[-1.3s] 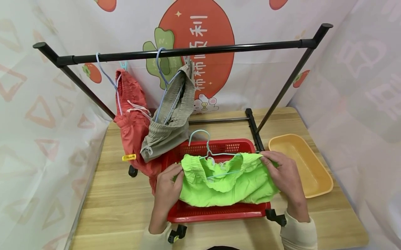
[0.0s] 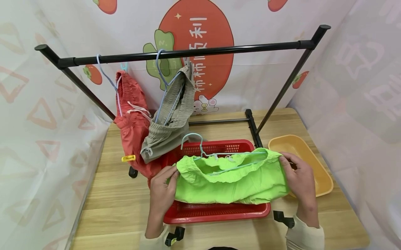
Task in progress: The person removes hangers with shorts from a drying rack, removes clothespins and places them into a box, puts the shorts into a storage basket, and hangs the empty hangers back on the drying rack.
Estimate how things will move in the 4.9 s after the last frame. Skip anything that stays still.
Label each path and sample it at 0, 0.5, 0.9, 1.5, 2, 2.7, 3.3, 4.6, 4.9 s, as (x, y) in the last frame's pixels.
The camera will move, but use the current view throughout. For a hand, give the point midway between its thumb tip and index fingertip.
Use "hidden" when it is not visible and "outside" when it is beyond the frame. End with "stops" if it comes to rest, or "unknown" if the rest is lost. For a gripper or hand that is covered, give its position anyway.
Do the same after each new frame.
mint green wire hanger: (209, 158) (208, 157) (207, 157) (207, 155) (211, 157) (219, 163) (220, 164) (242, 159) (248, 157)
left hand: (179, 170) (179, 169) (178, 169) (178, 168) (182, 170) (189, 173) (190, 172) (188, 176) (185, 176)
right hand: (281, 157) (284, 157) (283, 158) (275, 161) (270, 160) (272, 158) (266, 164) (292, 159) (299, 159)

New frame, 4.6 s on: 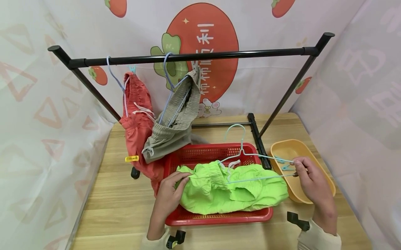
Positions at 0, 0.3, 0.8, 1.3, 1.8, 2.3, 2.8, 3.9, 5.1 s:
mint green wire hanger: (244, 162) (251, 161) (261, 157) (268, 155) (283, 133) (285, 116) (275, 118) (286, 98) (282, 85)
gray khaki shorts: (175, 123) (175, 123) (175, 123) (175, 123) (175, 123) (175, 123) (175, 123) (175, 123) (183, 119)
gray clothespin: (148, 152) (148, 152) (148, 152) (148, 152) (148, 152) (148, 152) (148, 152) (148, 152) (161, 153)
left hand: (190, 178) (187, 178) (184, 177) (182, 177) (182, 177) (182, 178) (160, 168) (150, 159) (169, 161)
right hand: (296, 165) (303, 165) (316, 166) (327, 167) (334, 164) (326, 156) (319, 154) (321, 142) (315, 129)

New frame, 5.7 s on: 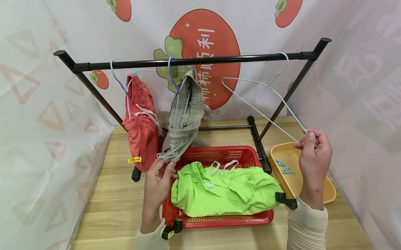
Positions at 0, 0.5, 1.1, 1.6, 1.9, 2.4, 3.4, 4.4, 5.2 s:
mint green wire hanger: (268, 96) (267, 96) (264, 103) stops
gray khaki shorts: (185, 122) (184, 122) (183, 120) (183, 127) (190, 134) (200, 152) (212, 158) (210, 176) (207, 186)
blue wire hanger: (180, 97) (179, 96) (178, 92) (179, 99) (191, 109) (211, 134) (219, 138) (214, 160) (213, 171)
gray clothespin: hidden hidden hidden (198, 71) (215, 71) (257, 112) (276, 128) (275, 172) (270, 189)
gray clothespin: (165, 156) (163, 155) (161, 153) (154, 167) (152, 171) (143, 168) (148, 165) (146, 168) (143, 175)
left hand: (174, 164) (173, 164) (171, 160) (165, 175) (160, 182) (147, 179) (147, 175) (141, 179) (140, 185)
right hand: (309, 131) (311, 134) (324, 140) (332, 146) (304, 147) (282, 146) (286, 139) (286, 180) (280, 190)

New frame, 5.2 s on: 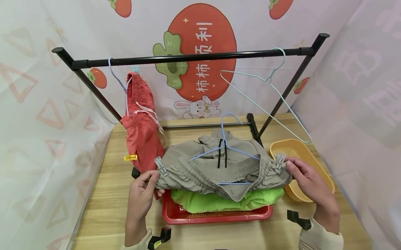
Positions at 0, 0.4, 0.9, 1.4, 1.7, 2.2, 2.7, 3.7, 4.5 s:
gray clothespin: (279, 163) (280, 166) (280, 169) (280, 170) (280, 169) (282, 169) (284, 168) (288, 163) (301, 162)
gray clothespin: (161, 166) (164, 165) (166, 163) (166, 163) stops
left hand: (159, 176) (163, 174) (164, 172) (166, 172) stops
right hand: (286, 164) (285, 160) (283, 163) (284, 165) (284, 164) (288, 164) (291, 162) (297, 159) (306, 163)

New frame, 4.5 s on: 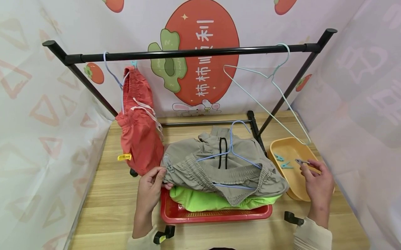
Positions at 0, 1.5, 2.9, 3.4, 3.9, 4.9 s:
blue wire hanger: (230, 159) (230, 160) (235, 164) (237, 164) stops
right hand: (308, 163) (273, 164) (174, 160) (171, 162) stops

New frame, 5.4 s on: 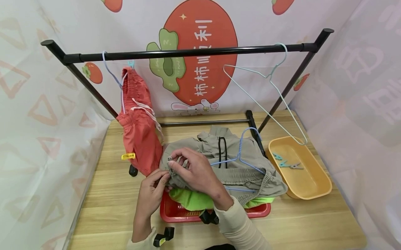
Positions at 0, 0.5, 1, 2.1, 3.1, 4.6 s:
gray clothespin: (171, 160) (180, 160) (212, 160) (285, 158) (303, 159) hidden
right hand: (170, 162) (177, 163) (208, 162) (286, 158) (306, 159) (278, 182)

